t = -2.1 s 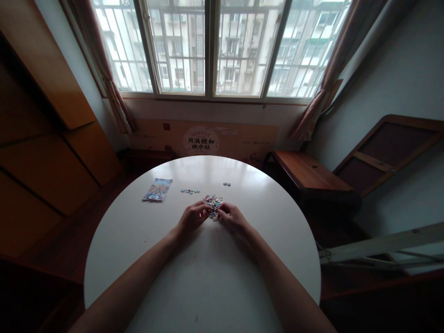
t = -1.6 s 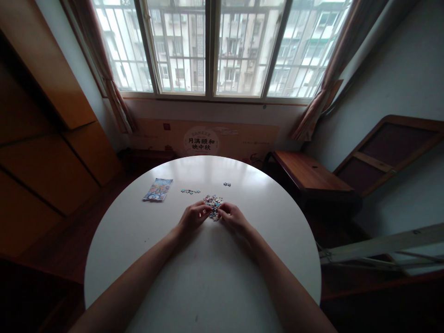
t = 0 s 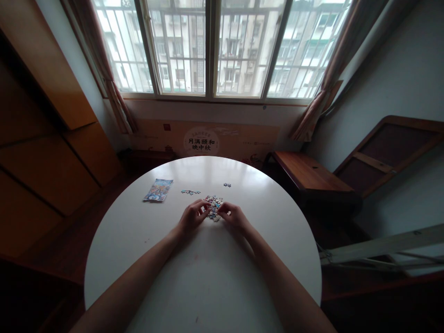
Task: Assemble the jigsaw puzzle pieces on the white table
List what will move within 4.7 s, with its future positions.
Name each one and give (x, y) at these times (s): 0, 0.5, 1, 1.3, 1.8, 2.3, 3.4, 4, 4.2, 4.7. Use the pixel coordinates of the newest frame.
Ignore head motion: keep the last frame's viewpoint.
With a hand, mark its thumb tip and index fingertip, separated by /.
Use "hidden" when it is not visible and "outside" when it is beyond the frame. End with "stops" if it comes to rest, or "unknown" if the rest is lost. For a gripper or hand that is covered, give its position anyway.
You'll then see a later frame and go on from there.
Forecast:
small jigsaw piece: (217, 212) (235, 203) (234, 196) (233, 192) (232, 185) stops
left hand: (210, 210)/(211, 208) (211, 213)/(213, 214) stops
right hand: (219, 212)/(219, 213) (239, 204)/(238, 207) (232, 205)/(232, 200) (232, 197)/(234, 192) (232, 189)/(235, 187) (228, 190)/(233, 187) (228, 191)/(233, 186) (238, 191)/(239, 189) (237, 199)/(236, 194) (230, 206)/(227, 203)

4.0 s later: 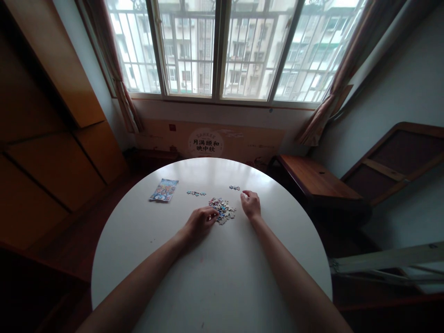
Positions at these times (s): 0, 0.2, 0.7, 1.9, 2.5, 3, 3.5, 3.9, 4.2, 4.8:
small jigsaw piece: hidden hidden (231, 209) (233, 209) (226, 211) (221, 214) stops
right hand: (243, 194)/(243, 192) (242, 202)/(240, 197) (235, 209)/(231, 206) (235, 211)/(235, 210) (226, 212)/(227, 212) (221, 217)/(224, 216) (220, 219)/(222, 217) (221, 216)/(223, 214) (223, 215)/(223, 215) (223, 217)/(222, 217)

